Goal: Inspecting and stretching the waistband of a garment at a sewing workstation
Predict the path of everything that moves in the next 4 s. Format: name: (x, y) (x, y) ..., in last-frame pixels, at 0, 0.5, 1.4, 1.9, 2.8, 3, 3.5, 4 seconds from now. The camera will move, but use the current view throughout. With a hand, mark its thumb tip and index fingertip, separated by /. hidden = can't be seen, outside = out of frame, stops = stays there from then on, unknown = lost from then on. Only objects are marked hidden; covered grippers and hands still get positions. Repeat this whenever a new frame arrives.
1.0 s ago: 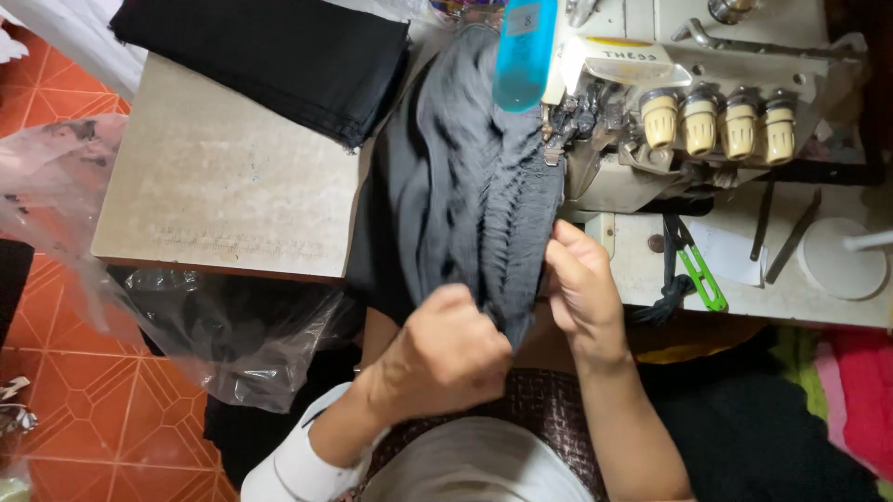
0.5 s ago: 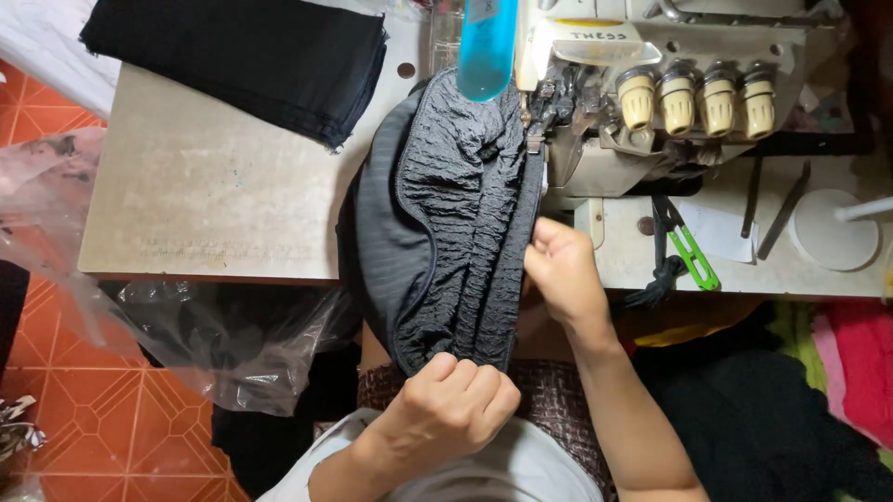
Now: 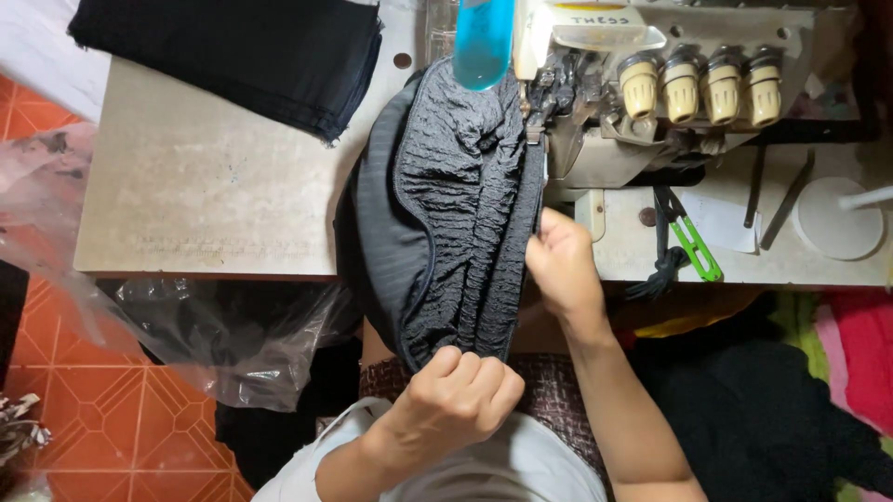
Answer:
dark gray garment with elastic waistband: (446, 212) (449, 218) (454, 199) (429, 205) (408, 127) (403, 118) (388, 90) (380, 121)
green thread snips: (691, 241) (691, 241) (691, 241) (691, 241) (691, 241) (691, 241) (675, 226) (616, 235)
left hand: (496, 369)/(490, 395) (503, 367)/(497, 380) (360, 206)/(366, 176) (494, 223)/(486, 153) (486, 208)/(502, 175) (473, 201)/(495, 155) (461, 121)/(486, 115) (478, 196)/(439, 117)
right hand: (511, 232)/(505, 239) (494, 336)/(497, 354) (491, 319)/(490, 322) (506, 332)/(503, 340) (531, 214)/(527, 230) (531, 185)/(528, 215) (681, 223)/(680, 215) (604, 241)/(632, 206)

